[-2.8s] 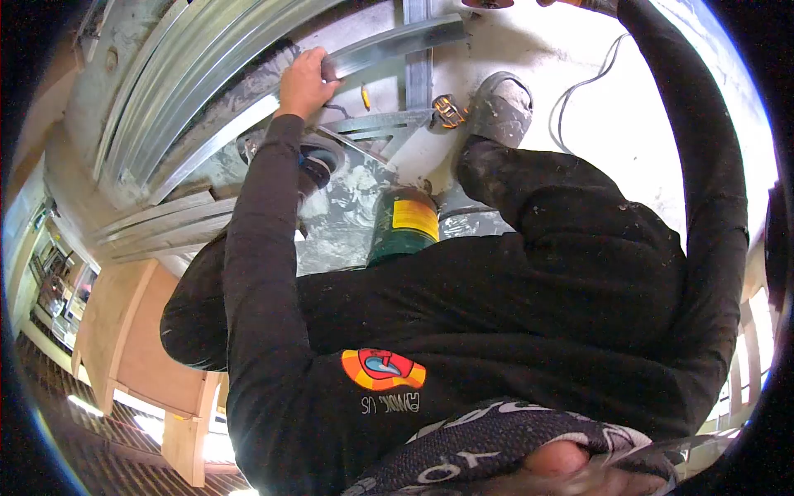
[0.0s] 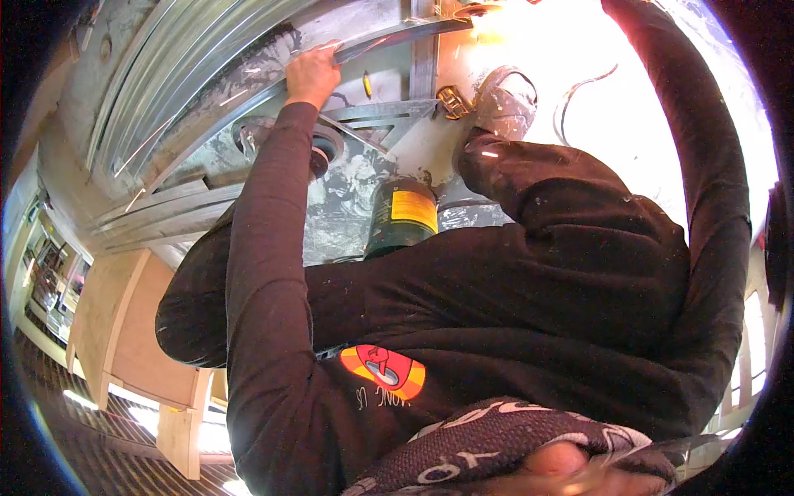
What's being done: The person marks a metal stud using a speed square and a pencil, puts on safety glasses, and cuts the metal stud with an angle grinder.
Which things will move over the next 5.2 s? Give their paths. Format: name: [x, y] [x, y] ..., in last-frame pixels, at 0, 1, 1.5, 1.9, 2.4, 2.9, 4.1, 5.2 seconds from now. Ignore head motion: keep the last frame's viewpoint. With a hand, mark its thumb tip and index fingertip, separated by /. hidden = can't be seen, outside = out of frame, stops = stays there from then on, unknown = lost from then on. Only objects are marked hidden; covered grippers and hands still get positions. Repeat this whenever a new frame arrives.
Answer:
yellow and black angle grinder: [486, 5] [484, 5] [483, 5] [557, 26] [629, 62] [620, 108] [618, 95] [616, 81]
galvanized metal stud: [316, 62] [315, 63] [315, 63] [333, 47] [361, 24] [370, 18] [402, 13] [393, 19]

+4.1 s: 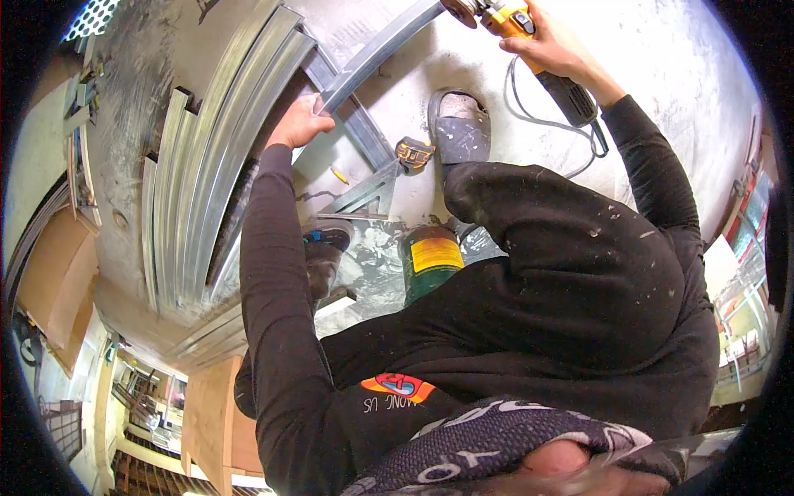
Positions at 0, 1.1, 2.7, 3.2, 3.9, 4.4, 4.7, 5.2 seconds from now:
yellow and black angle grinder: [536, 56] [536, 35] [535, 53] stops
right hand: [509, 41]/outside [522, 28]/[518, 11] [505, 39]/outside stops

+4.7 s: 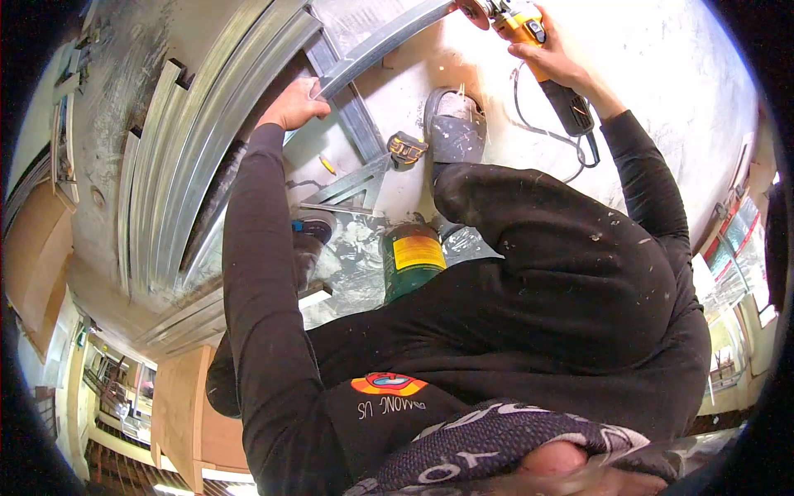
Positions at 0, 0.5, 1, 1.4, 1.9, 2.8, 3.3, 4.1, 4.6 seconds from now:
yellow and black angle grinder: [543, 67] [545, 68] [545, 70] [545, 69] [543, 68] [541, 64] [546, 88] [545, 82] [543, 77]
left hand: [325, 112]/[320, 102] [325, 109]/[320, 104] [324, 111]/[321, 103] [323, 110]/[321, 101] [323, 109]/[320, 102] [331, 110]/[324, 100] [362, 102]/[323, 93] stops
right hand: [517, 46]/[532, 2] [519, 47]/[537, 3] [518, 49]/[538, 3] [516, 51]/[532, 8] [513, 44]/[532, 6] [514, 35]/outside [520, 68]/[542, 27] [516, 63]/[532, 22] [515, 61]/[531, 20]

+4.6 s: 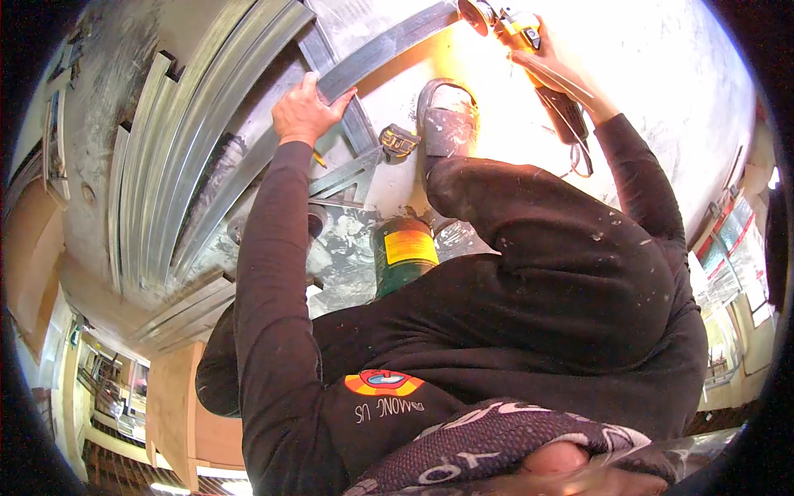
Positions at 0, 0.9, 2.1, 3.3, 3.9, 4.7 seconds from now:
left hand: [355, 93]/[314, 87] [354, 93]/[315, 88] [354, 95]/[317, 90] [355, 93]/[317, 84] [354, 93]/[317, 84] [332, 99]/[313, 84]
right hand: [511, 55]/[529, 14] [510, 49]/[529, 10] [510, 53]/[534, 11] [506, 38]/[525, 1] [506, 41]/[525, 5] [518, 52]/[539, 11]

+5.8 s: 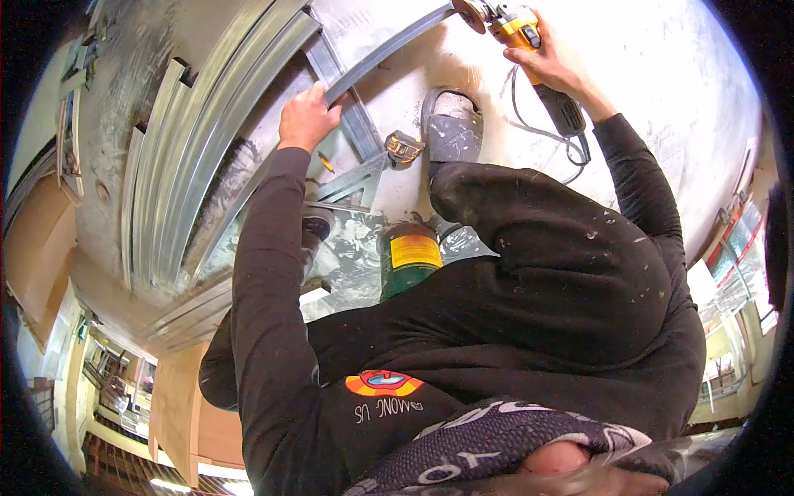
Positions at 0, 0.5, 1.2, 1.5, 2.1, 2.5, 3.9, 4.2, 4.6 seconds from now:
yellow and black angle grinder: [538, 67] [534, 65] [538, 66] [537, 66] [538, 66] [537, 57] [527, 53] [532, 56] [540, 49]
galvanized metal stud: [320, 102] [321, 102] [321, 101] [321, 102] [320, 102] [290, 120] [277, 150] stops
galvanized metal stud: [226, 114] [226, 114] [226, 114] [226, 114] [226, 114] [226, 114] [206, 152] [248, 102] [269, 85]
left hand: [344, 99]/[322, 96] [346, 97]/[322, 97] [347, 95]/[321, 97] [346, 95]/[321, 96] [340, 102]/[323, 92] [315, 117]/[296, 119] [231, 150]/[216, 136] [263, 98]/[253, 87] [298, 92]/[271, 81]
right hand: [510, 51]/[526, 11] [510, 49]/[530, 1] [512, 50]/[534, 9] [511, 48]/[533, 8] [507, 50]/[530, 11] [517, 41]/[525, 22] [507, 44]/[513, 23] [508, 42]/[534, 14] [510, 35]/[525, 2]

